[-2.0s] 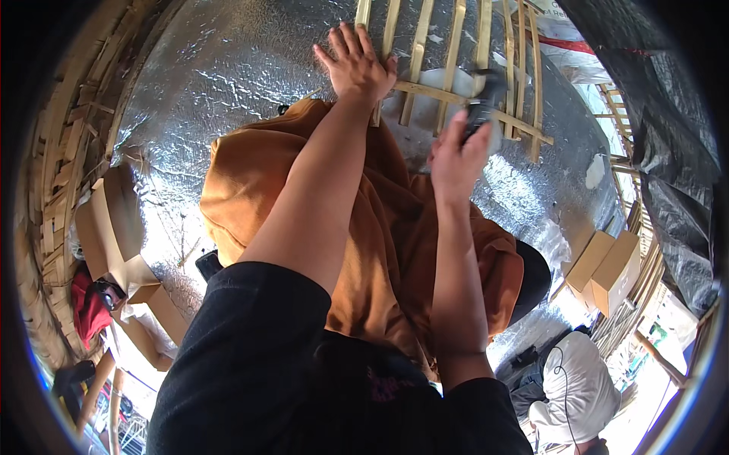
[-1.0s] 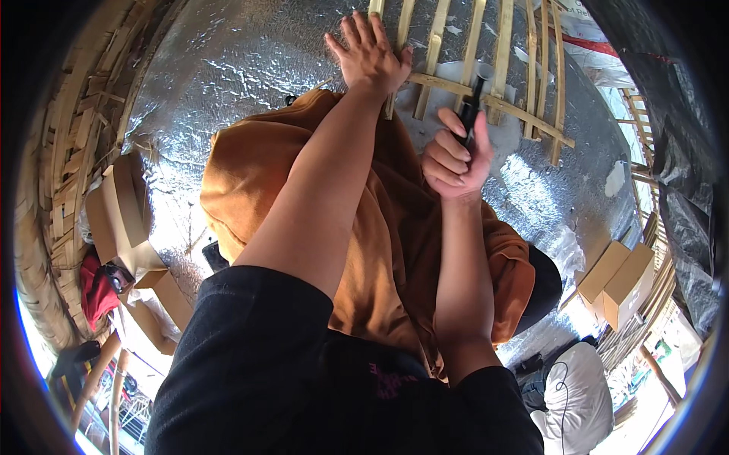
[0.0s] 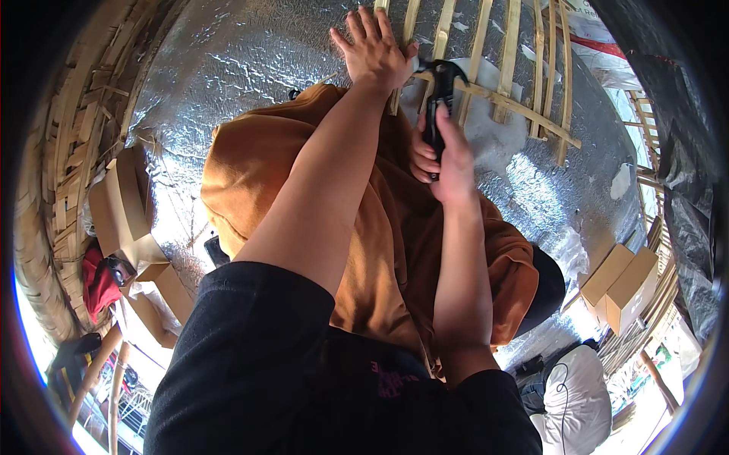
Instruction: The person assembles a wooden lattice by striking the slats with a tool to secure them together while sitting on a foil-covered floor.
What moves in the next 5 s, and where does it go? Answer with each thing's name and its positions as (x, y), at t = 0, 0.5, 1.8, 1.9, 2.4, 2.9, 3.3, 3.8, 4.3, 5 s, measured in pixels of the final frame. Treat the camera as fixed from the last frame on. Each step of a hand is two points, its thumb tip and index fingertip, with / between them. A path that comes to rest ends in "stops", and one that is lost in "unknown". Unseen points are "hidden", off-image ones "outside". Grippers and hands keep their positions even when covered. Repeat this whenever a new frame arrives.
black multi-tool claw hammer: (439, 106) (439, 108) (446, 100) (456, 100) (439, 100) (433, 107) (507, 132) (517, 111) (548, 146) (440, 98)
right hand: (446, 106)/(424, 132) (439, 107)/(425, 128) (433, 108)/(444, 116) (443, 110)/(451, 120) (432, 117)/(445, 116) (427, 121)/(439, 125) (476, 115)/(483, 114) (478, 111)/(485, 116) (515, 126)/(534, 125) (440, 113)/(452, 119)

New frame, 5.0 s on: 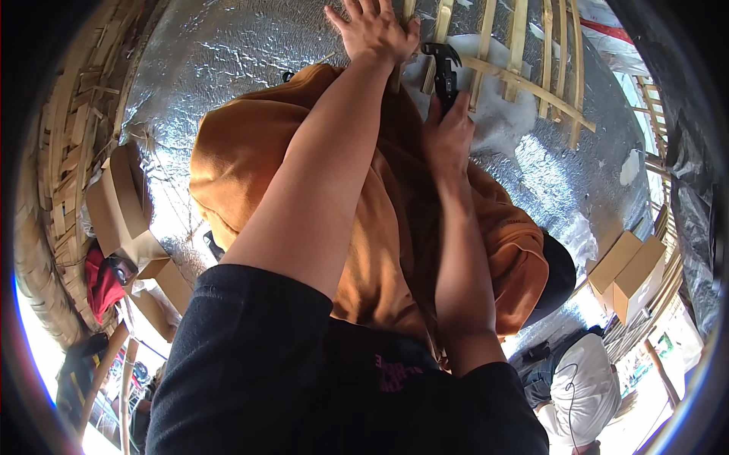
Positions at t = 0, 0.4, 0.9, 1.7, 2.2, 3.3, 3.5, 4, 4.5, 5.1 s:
black multi-tool claw hammer: (445, 77) (528, 126) (527, 99) (523, 82) (517, 76) (560, 137) (457, 83) (555, 121) (589, 141) (558, 101)
right hand: (446, 93)/(458, 100) (486, 98)/(503, 104) (481, 96)/(501, 100) (502, 84)/(486, 92) (488, 84)/(486, 94) (519, 101)/(532, 104) (443, 102)/(460, 105) (513, 92)/(534, 93) (591, 123)/(593, 114) (524, 89)/(534, 101)

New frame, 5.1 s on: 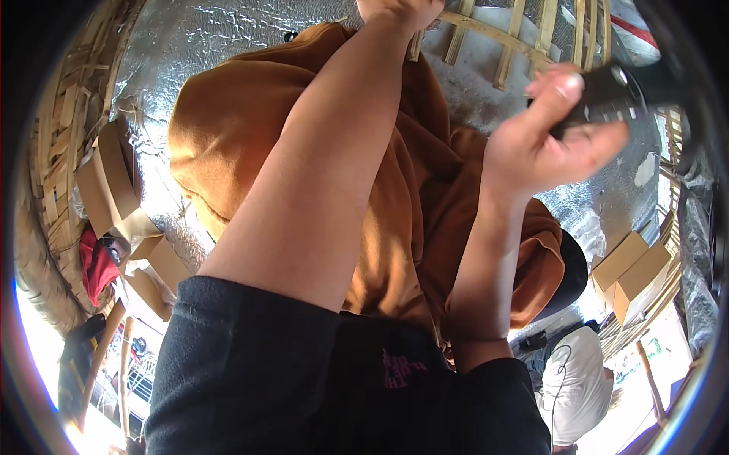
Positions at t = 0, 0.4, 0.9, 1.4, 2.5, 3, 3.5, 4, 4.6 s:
black multi-tool claw hammer: (609, 94) (520, 51) (490, 61) (621, 125) (585, 59) (516, 43) (480, 57) (565, 78) (610, 126)
right hand: (574, 73)/(581, 88) (495, 59)/(501, 63) (472, 78)/(492, 81) (614, 115)/(587, 74) (543, 61)/(573, 68) (490, 59)/(509, 65) (463, 73)/(482, 80) (526, 65)/(547, 76) (564, 84)/(558, 82)

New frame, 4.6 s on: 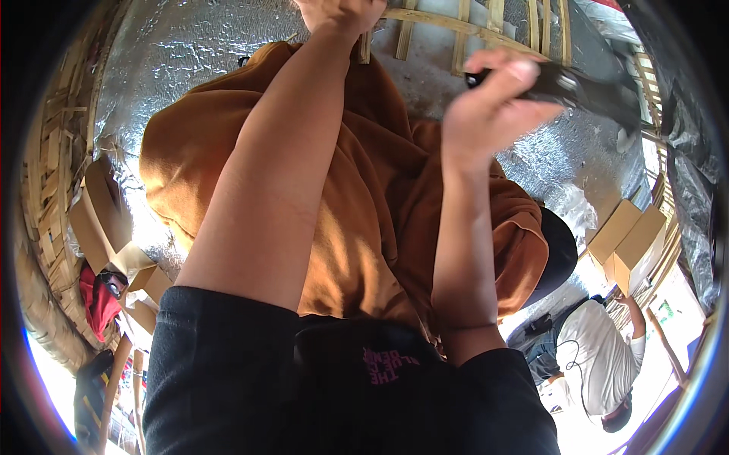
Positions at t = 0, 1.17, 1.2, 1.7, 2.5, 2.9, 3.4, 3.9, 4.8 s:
black multi-tool claw hammer: (564, 88) (558, 89) (561, 94) (519, 48) (466, 43) (547, 43) (476, 28) (446, 34) (535, 34)
right hand: (505, 54)/(501, 54) (531, 57)/(545, 59) (517, 54)/(530, 57) (491, 40)/(491, 52) (445, 52)/(457, 60) (511, 36)/(522, 46) (454, 37)/(470, 46) (435, 47)/(446, 56) (496, 34)/(501, 42)

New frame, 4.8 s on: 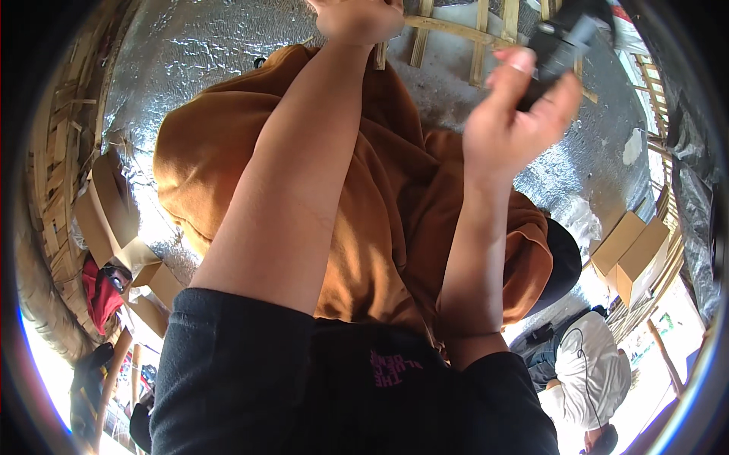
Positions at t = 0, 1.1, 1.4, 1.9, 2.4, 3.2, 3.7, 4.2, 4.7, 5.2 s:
black multi-tool claw hammer: (555, 51) (454, 43) (569, 60) (539, 40) (474, 37) (562, 60) (537, 54) (492, 42) (461, 51) (483, 35)
right hand: (518, 49)/(522, 56) (442, 61)/(458, 62) (521, 51)/(509, 57) (515, 49)/(514, 54) (460, 54)/(469, 63) (517, 48)/(524, 56) (490, 45)/(505, 54) (467, 47)/(477, 57) (453, 60)/(464, 72) (465, 53)/(472, 65)

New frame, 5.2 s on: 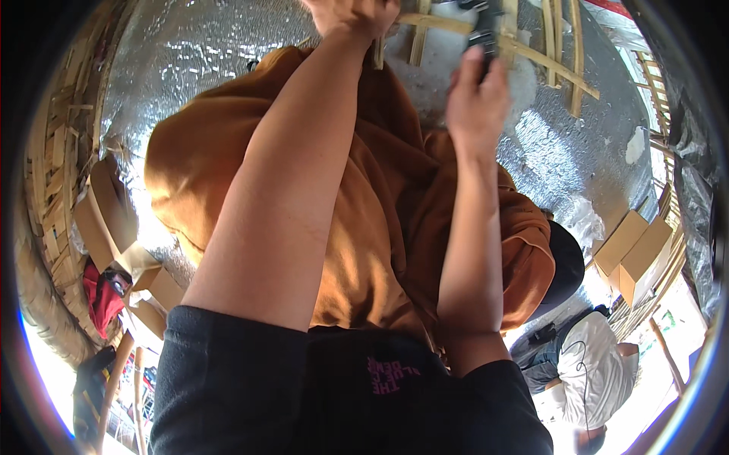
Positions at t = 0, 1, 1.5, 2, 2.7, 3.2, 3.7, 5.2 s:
black multi-tool claw hammer: (483, 32) (479, 37) (500, 38) (470, 39) (466, 50) (453, 54) (448, 45) (444, 50)
right hand: (465, 51)/(472, 63) (455, 54)/(473, 57) (470, 38)/(485, 40) (441, 42)/(468, 43) (428, 56)/(439, 72) (426, 65)/(433, 84) (422, 73)/(430, 87) (427, 69)/(432, 85)

